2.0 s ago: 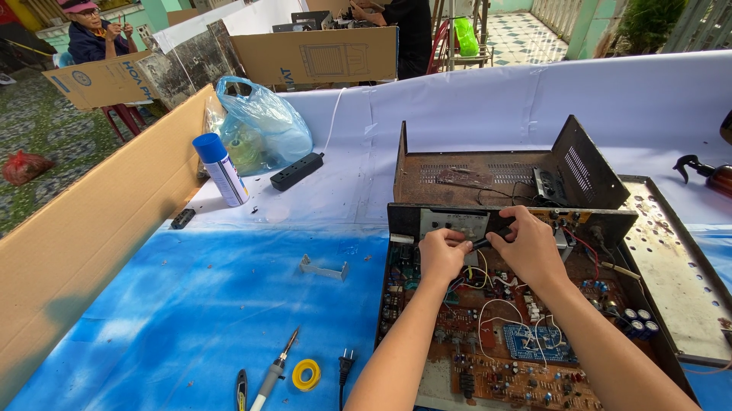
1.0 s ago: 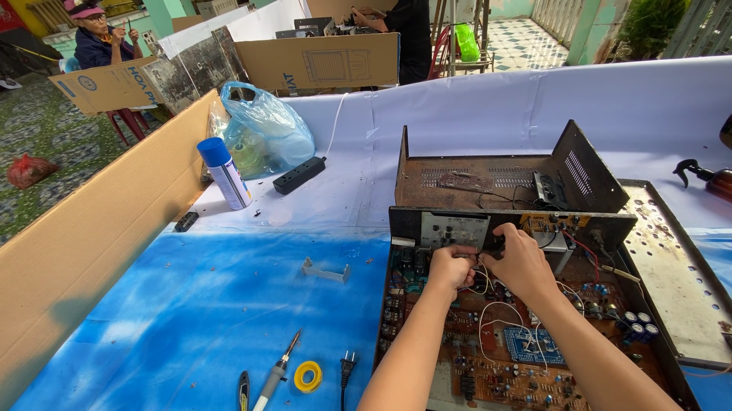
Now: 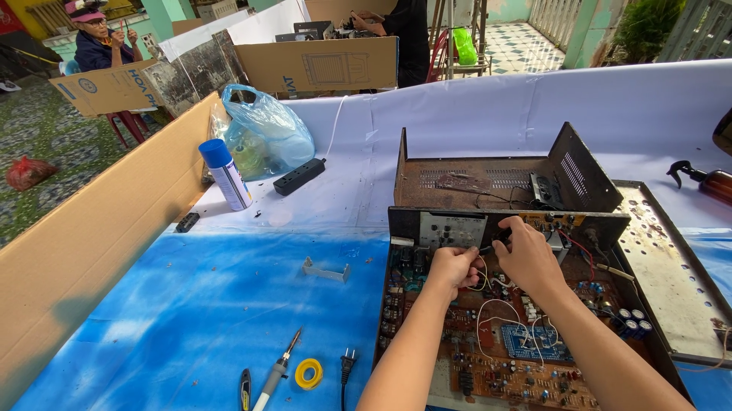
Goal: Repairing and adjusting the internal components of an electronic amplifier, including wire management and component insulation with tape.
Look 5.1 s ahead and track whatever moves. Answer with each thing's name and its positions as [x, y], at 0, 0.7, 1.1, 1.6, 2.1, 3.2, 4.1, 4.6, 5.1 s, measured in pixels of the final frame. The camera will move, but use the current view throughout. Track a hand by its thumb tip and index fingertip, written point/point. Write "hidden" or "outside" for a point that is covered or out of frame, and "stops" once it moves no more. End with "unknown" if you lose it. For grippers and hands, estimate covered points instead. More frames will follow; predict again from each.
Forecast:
left hand: [476, 249]/[479, 258] [474, 250]/[478, 258] [475, 246]/[473, 253] [468, 247]/[468, 251] [470, 249]/[467, 249] [467, 238]/[479, 239] [481, 239]/[486, 237] [484, 240]/[487, 244] [485, 239]/[491, 245]
right hand: [498, 244]/[502, 225] [490, 249]/[506, 231] [481, 252]/[477, 255] [481, 251]/[478, 249] [480, 248]/[480, 249] [481, 256]/[480, 253] [481, 254]/[482, 254] [477, 257]/[485, 254] [476, 258]/[478, 254]

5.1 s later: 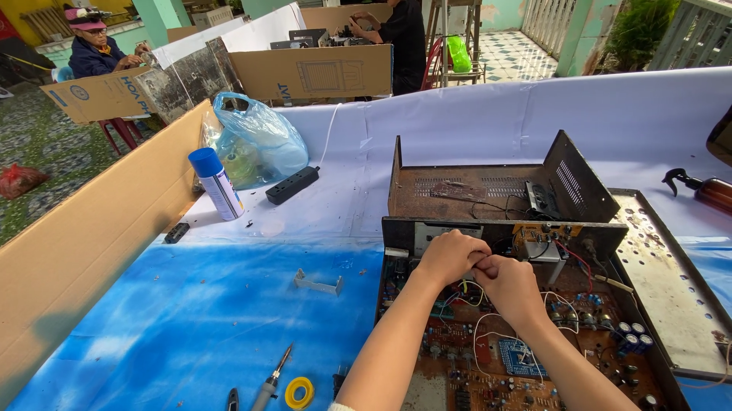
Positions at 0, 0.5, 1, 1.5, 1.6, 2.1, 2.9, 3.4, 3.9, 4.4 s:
left hand: [482, 253]/[487, 259] [471, 250]/[486, 237] [470, 264]/[470, 270] [471, 264]/[473, 264] [468, 266]/[471, 263] [463, 272]/[467, 269] [456, 260]/[459, 260] [471, 256]/[474, 254] [477, 243]/[475, 244] [467, 265]/[471, 266]

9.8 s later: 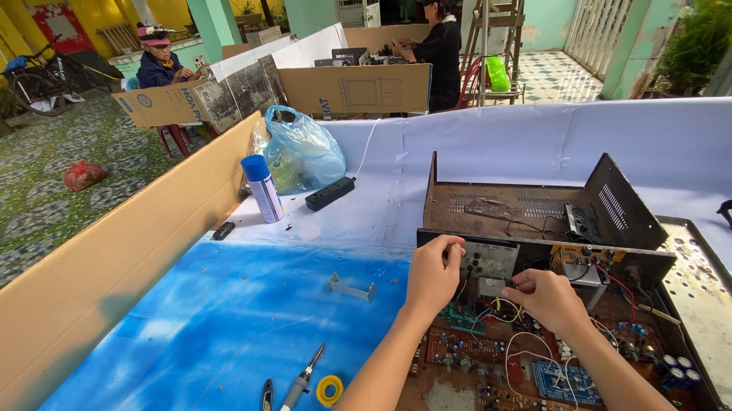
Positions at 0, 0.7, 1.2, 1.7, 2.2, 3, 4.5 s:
left hand: [455, 245]/[464, 245] [442, 246]/[453, 244] [435, 246]/[449, 240] [445, 252]/[460, 245] [436, 248]/[453, 241] [426, 244]/[445, 236] [418, 242]/[438, 235]
right hand: [506, 292]/[513, 284] [506, 294]/[510, 279] [508, 291]/[510, 287] [505, 286]/[504, 287] [491, 280]/[497, 287] [506, 278]/[501, 294] [510, 247]/[507, 225]

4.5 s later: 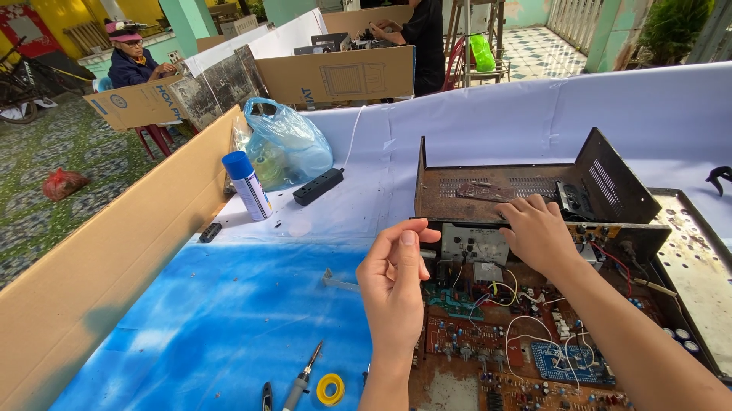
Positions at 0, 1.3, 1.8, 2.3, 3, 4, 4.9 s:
left hand: [409, 236]/[429, 227] [394, 234]/[414, 224] [393, 234]/[413, 225] [391, 234]/[412, 224] [401, 234]/[420, 224] [381, 235]/[403, 224] [375, 237]/[396, 226]
right hand: [504, 231]/[500, 208] [492, 238]/[504, 221] [492, 237]/[505, 224] [490, 239]/[506, 226] [494, 240]/[500, 222] [525, 276]/[501, 273] [494, 279]/[503, 276]

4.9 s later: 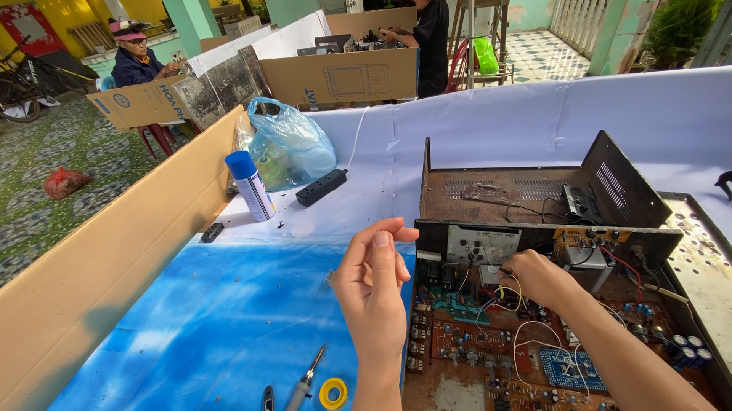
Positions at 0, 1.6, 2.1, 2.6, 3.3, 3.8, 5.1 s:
thin yellow and white wires with black taped joint: [510, 290] [532, 324] stops
left hand: [384, 237]/[405, 227] outside unknown

